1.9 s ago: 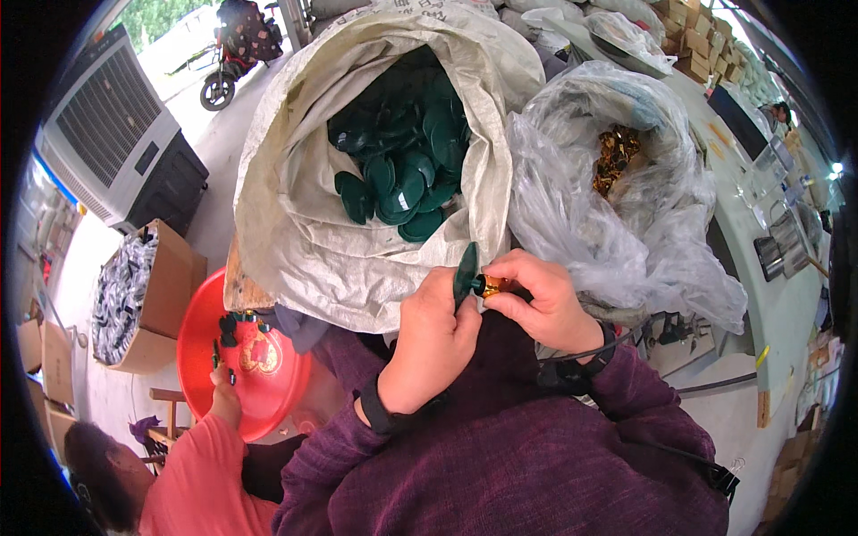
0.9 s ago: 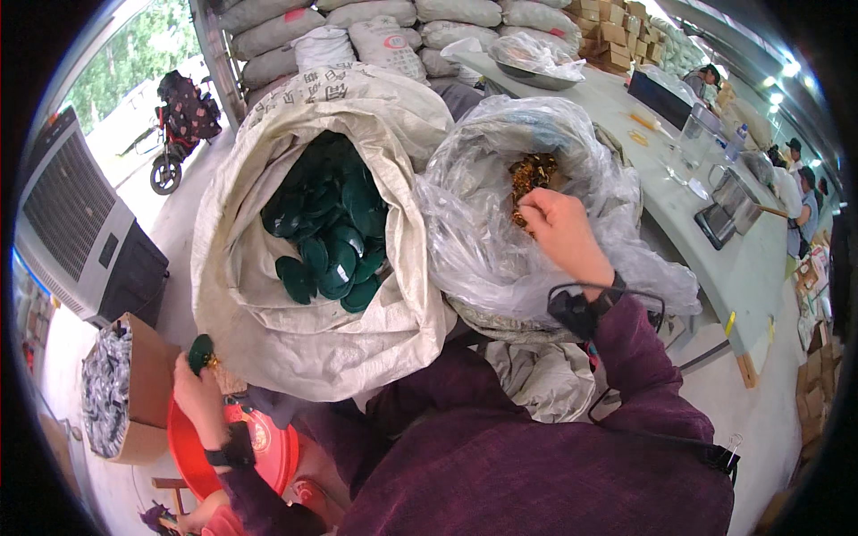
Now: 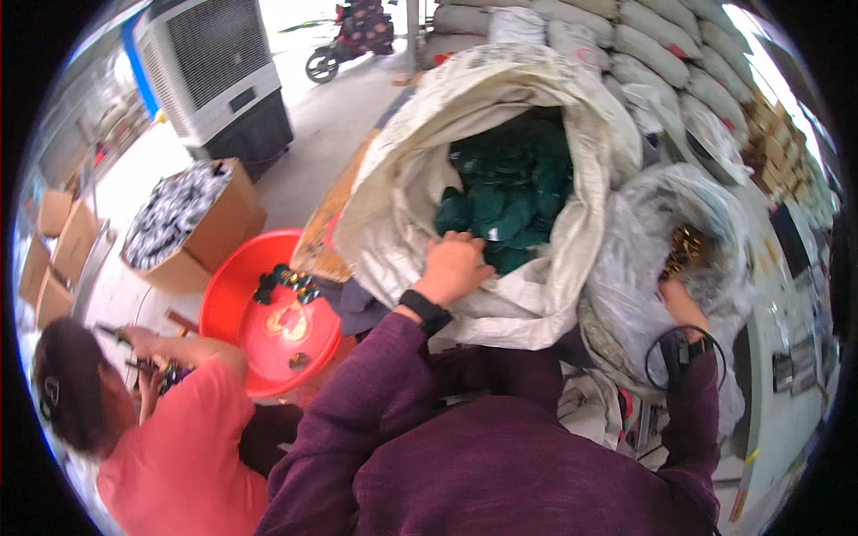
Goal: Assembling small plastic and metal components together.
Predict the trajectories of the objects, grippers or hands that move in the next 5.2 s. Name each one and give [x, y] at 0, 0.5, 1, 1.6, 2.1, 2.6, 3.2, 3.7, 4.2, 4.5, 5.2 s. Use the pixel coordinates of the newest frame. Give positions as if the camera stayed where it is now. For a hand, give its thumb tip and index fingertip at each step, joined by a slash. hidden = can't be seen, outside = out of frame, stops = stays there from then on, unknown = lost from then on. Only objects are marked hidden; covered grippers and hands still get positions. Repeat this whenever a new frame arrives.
green plastic disc: hidden hidden [445, 216] [526, 295] [532, 304] [523, 301] hidden hidden hidden hidden hidden
gold metal cap: hidden [674, 288] [606, 299] [554, 308] [554, 315] [540, 313] hidden hidden hidden hidden hidden
left hand: [486, 269]/[479, 250] [447, 222]/[448, 192] [442, 242]/[434, 231] [525, 316]/[536, 298] [534, 324]/[538, 323] [518, 331]/[517, 312] [372, 230]/[376, 205] [507, 266]/[502, 242] [492, 256]/[482, 240] [501, 268]/[485, 250] [483, 252]/[473, 250]
right hand: [655, 302]/[657, 297] [665, 290]/[673, 278] [597, 306]/[603, 281] [548, 322]/[548, 299] [548, 328]/[550, 302] [533, 317]/[532, 306] [641, 298]/[638, 293] [641, 308]/[640, 303] [644, 304]/[644, 304] [648, 302]/[649, 299] [642, 300]/[641, 297]

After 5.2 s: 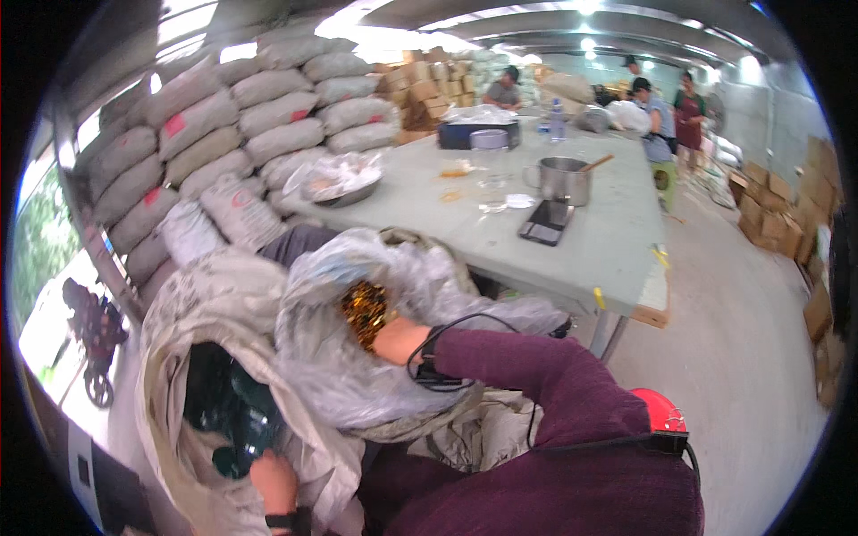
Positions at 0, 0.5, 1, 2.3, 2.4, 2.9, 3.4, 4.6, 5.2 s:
green plastic disc: hidden [251, 455] [313, 458] [318, 472] [323, 471] [208, 521] hidden hidden hidden
gold metal cap: hidden [352, 347] [344, 448] [335, 471] [343, 470] [221, 518] hidden hidden hidden
left hand: [281, 458]/[276, 463] [271, 462]/[265, 461] [328, 472]/[325, 464] [342, 492]/[326, 488] [344, 496]/[328, 487] [215, 529]/[205, 517] [233, 476]/[216, 461] [284, 473]/[281, 475] [284, 473]/[279, 470]
right hand: [395, 353]/[394, 351] [349, 363]/[345, 351] [350, 464]/[333, 444] [340, 477]/[333, 469] [345, 477]/[340, 471] [338, 385]/[346, 375] [409, 355]/[403, 355] [407, 353]/[406, 349] [346, 407]/[331, 392]

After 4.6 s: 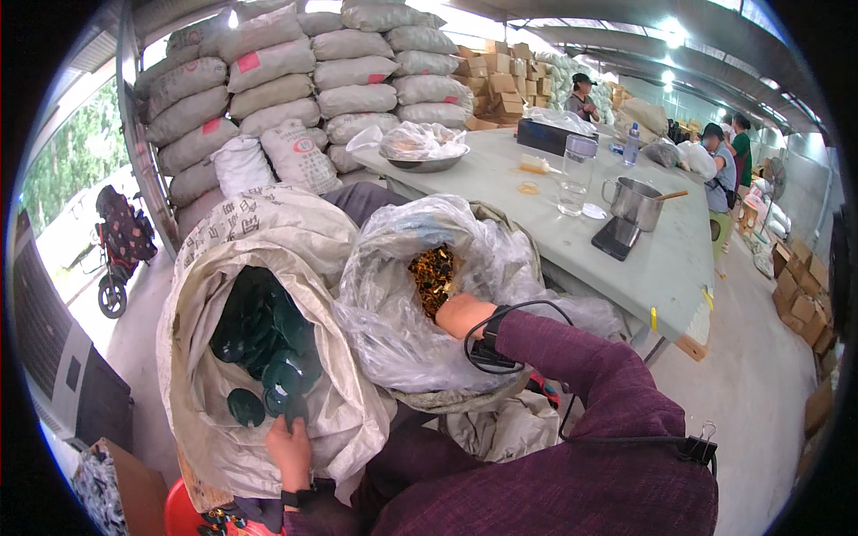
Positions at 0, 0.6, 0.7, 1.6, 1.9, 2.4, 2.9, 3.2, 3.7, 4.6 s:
green plastic disc: [294, 411] [288, 409] [307, 407] [344, 431] [347, 427] [167, 486] hidden hidden hidden hidden
gold metal cap: hidden [394, 351] [379, 384] [365, 423] [365, 425] [181, 485] hidden hidden hidden hidden
green plastic disc: [245, 406] [245, 406] [245, 406] [245, 406] [245, 406] [245, 406] [245, 404] [254, 411] [269, 422] [273, 422]
left hand: [298, 421]/[294, 422] [300, 420]/[295, 417] [313, 419]/[312, 420] [360, 444]/[350, 449] [361, 450]/[352, 444] [174, 491]/[159, 481] [249, 405]/[227, 395] [263, 415]/[251, 418] [281, 433]/[268, 436] [282, 432]/[270, 435]
right hand: [455, 328]/[454, 324] [401, 364]/[388, 347] [388, 396]/[370, 381] [373, 429]/[357, 416] [363, 433]/[357, 429] [444, 310]/[446, 307] [468, 319]/[464, 316] [466, 322]/[459, 314] [442, 324]/[435, 319] [439, 319]/[439, 307]

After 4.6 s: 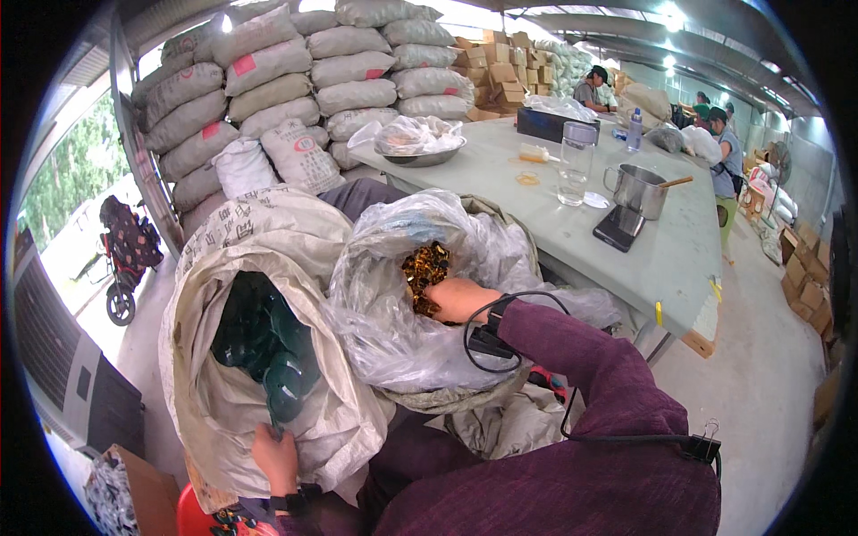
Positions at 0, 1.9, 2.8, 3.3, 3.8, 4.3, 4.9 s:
green plastic disc: [276, 423] [364, 418] [176, 509] outside hidden hidden hidden
gold metal cap: hidden [393, 406] [308, 507] outside hidden hidden hidden
green plastic disc: hidden hidden hidden hidden hidden [291, 385] [330, 419]
gold metal cap: hidden hidden hidden hidden [440, 285] [386, 374] [359, 416]
left hand: [285, 433]/[273, 436] [362, 456]/[342, 431] [193, 467]/[178, 459] [303, 376]/[288, 366] [301, 378]/[286, 366] [294, 393]/[279, 383] [336, 427]/[330, 432]
right hand: [438, 316]/[438, 304] [353, 435]/[353, 428] [453, 299]/[448, 292] [464, 282]/[461, 279] [452, 299]/[442, 287] [389, 387]/[373, 367] [365, 427]/[347, 408]

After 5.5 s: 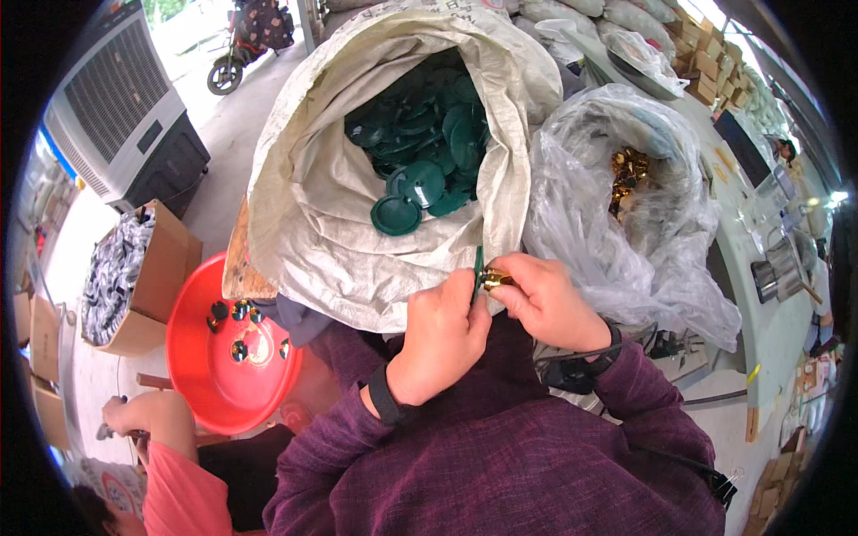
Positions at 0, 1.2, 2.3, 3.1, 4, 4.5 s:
green plastic disc: hidden [392, 213] [361, 213] [491, 275] [224, 263] hidden
gold metal cap: hidden hidden [620, 201] [516, 282] [243, 260] hidden
left hand: [479, 298]/[472, 294] [390, 238]/[388, 209] [365, 218]/[363, 214] [495, 298]/[484, 298] [236, 275]/[237, 257] [381, 210]/[381, 193]
right hand: [496, 291]/[494, 273] [599, 240]/[593, 233] [615, 214]/[617, 189] [517, 298]/[518, 272] [620, 195]/[615, 197] [614, 234]/[608, 230]

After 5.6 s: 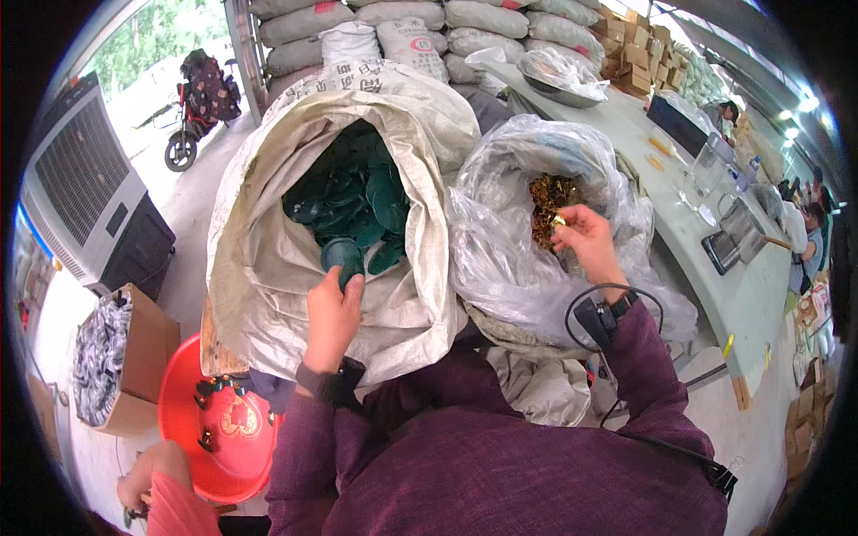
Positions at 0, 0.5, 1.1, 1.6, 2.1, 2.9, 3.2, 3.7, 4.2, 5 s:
green plastic disc: [349, 267] [445, 309] [435, 316] [192, 325] hidden hidden hidden hidden hidden hidden
gold metal cap: [558, 221] [474, 316] [454, 323] [208, 326] hidden hidden hidden hidden hidden hidden
gold metal cap: hidden hidden hidden hidden hidden hidden hidden [526, 221] [525, 247] [479, 301]
left hand: [360, 283]/[350, 277] [448, 327]/[448, 319] [435, 350]/[433, 335] [201, 336]/[201, 328] [257, 296]/[249, 274] [376, 242]/[374, 217] [372, 264]/[363, 236] [349, 290]/[346, 233] [364, 276]/[361, 266] [374, 273]/[366, 262]
right hand: [558, 228]/[556, 217] [480, 327]/[466, 305] [456, 333]/[445, 326] [551, 202]/[549, 206] [550, 219]/[555, 208] [543, 227]/[543, 211] [541, 232]/[540, 220] [521, 228]/[513, 215] [521, 260]/[518, 239] [485, 314]/[472, 292]

